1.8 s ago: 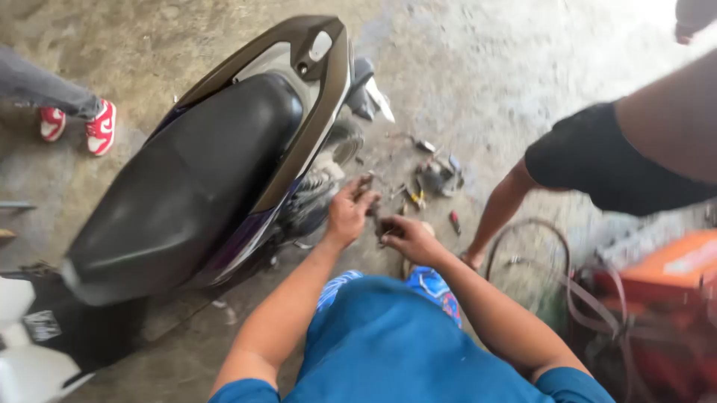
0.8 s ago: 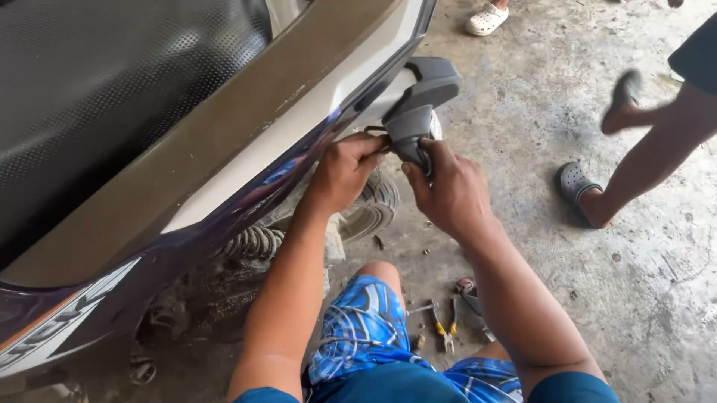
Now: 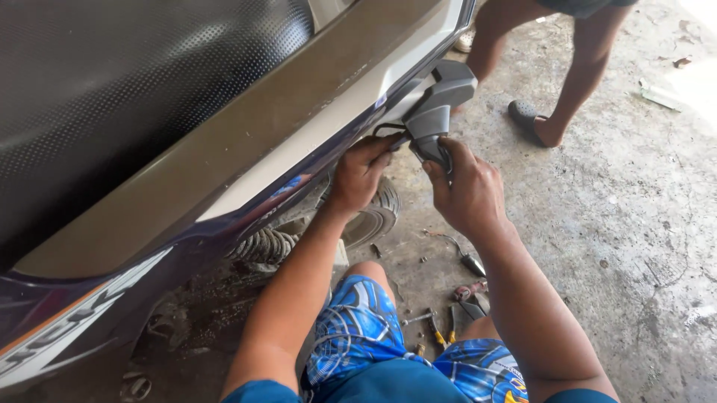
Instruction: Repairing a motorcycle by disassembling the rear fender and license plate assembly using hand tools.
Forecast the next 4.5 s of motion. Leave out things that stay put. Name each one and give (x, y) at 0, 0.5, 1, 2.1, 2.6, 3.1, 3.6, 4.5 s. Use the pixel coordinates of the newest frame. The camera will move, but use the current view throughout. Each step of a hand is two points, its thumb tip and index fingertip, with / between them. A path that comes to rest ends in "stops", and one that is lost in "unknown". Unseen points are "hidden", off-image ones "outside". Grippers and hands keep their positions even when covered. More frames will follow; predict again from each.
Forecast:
left hand: (391, 153)/(402, 139) (395, 144)/(406, 134) (403, 146)/(409, 135) (401, 150)/(412, 133) (386, 149)/(395, 136) (392, 148)/(397, 125) (373, 149)/(397, 127) (401, 146)/(411, 134)

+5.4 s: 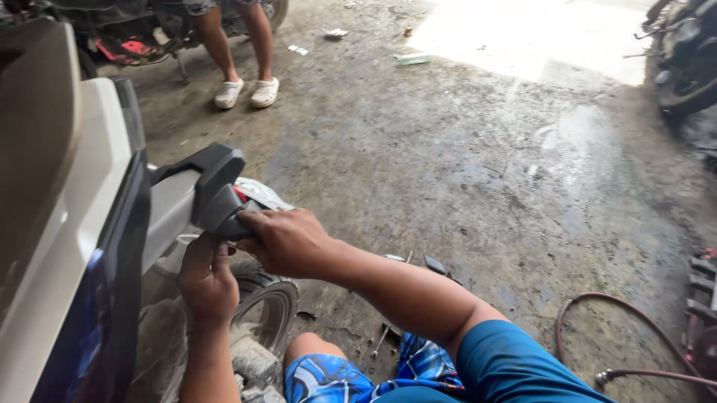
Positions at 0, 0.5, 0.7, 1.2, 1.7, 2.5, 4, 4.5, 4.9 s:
black signal light wire with yellow ends: hidden hidden hidden (210, 245) hidden hidden (256, 272) (271, 277) (259, 276)
left hand: (215, 239)/(218, 228) (203, 246)/(202, 228) (206, 248)/(205, 230) (220, 265)/(209, 252) (251, 236)/(234, 207) (271, 233)/(229, 200) (204, 251)/(210, 254) (209, 240)/(210, 237) (213, 241)/(207, 237)
right hand: (242, 246)/(240, 219) (246, 240)/(240, 215) (240, 244)/(238, 216) (224, 284)/(215, 283) (201, 244)/(189, 244) (274, 282)/(262, 285) (229, 252)/(224, 189) (228, 242)/(217, 193) (240, 243)/(210, 198)

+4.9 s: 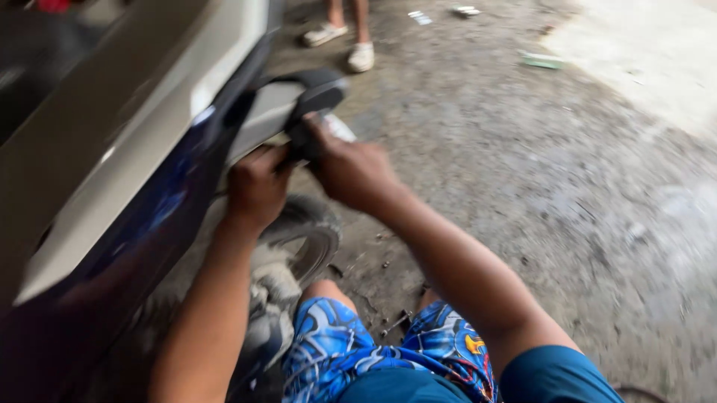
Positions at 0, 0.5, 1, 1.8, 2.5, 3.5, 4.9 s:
black signal light wire with yellow ends: (322, 207) (310, 199) (296, 189) (276, 147) hidden (315, 205) hidden
left hand: (294, 160)/(290, 154) (284, 153)/(287, 136) (279, 149)/(284, 141) (290, 161)/(287, 166) (280, 157)/(280, 146) (284, 159)/(289, 159) (290, 163)/(297, 147)

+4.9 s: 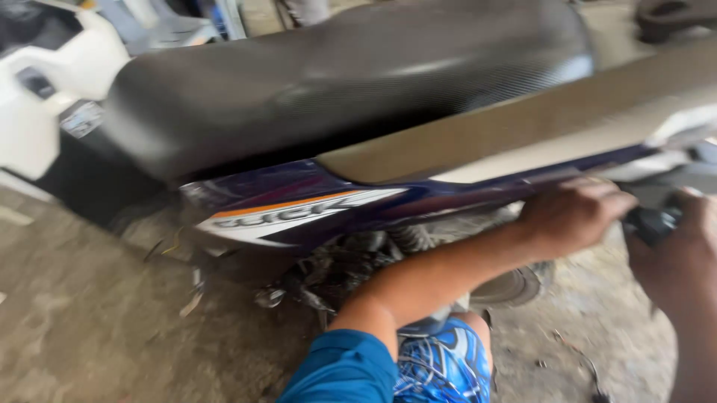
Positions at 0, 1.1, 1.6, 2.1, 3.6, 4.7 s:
metal wrench: hidden hidden hidden hidden (550, 309) (584, 206)
black signal light wire with yellow ends: hidden hidden (567, 249) (559, 257) (597, 200) (597, 200)
left hand: (608, 214)/(630, 207) (609, 221)/(622, 202) (597, 211)/(620, 195) (610, 226)/(618, 205) (539, 315)/(544, 300) (585, 205)/(598, 207)

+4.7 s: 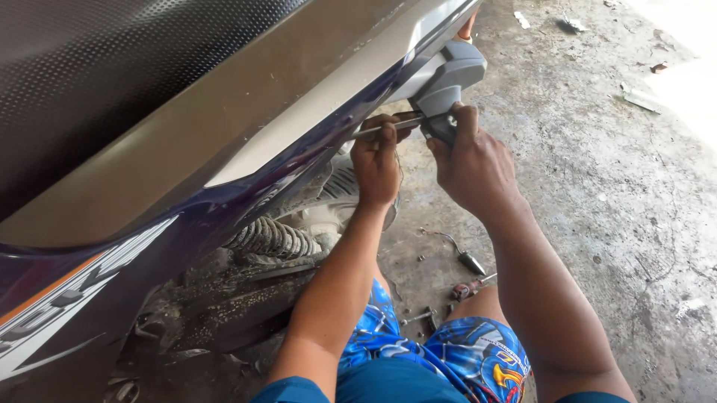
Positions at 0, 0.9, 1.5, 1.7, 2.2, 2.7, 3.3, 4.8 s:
metal wrench: (387, 127) (378, 137) (380, 144) (382, 144) (383, 130) (387, 139) (388, 146) (380, 142)
left hand: (387, 125)/(397, 122) (391, 120)/(409, 118) (395, 126)/(413, 120) (391, 131)/(403, 122) (402, 125)/(404, 115) (402, 136)/(398, 129) (389, 132)/(404, 128) (409, 128)/(409, 124)

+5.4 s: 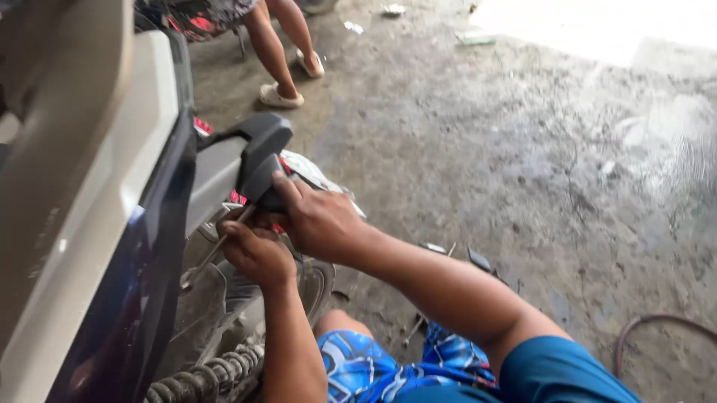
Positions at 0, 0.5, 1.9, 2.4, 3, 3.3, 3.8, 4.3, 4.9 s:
metal wrench: (218, 246) hidden (252, 229) (224, 237) (227, 226) (240, 235) (256, 211) hidden hidden
left hand: (228, 223)/(247, 211) (242, 205)/(263, 205) (271, 199)/(272, 189) (240, 210)/(241, 206) (238, 208)/(249, 195) (247, 210)/(255, 199) (241, 209)/(256, 189) (260, 204)/(260, 187) (247, 207)/(252, 206)
right hand: (274, 215)/(275, 173) (282, 215)/(276, 177) (285, 208)/(272, 209) (269, 208)/(272, 176) (272, 204)/(278, 172) (276, 204)/(280, 170) (274, 203)/(280, 170) (273, 202)/(282, 169) (298, 219)/(303, 197)

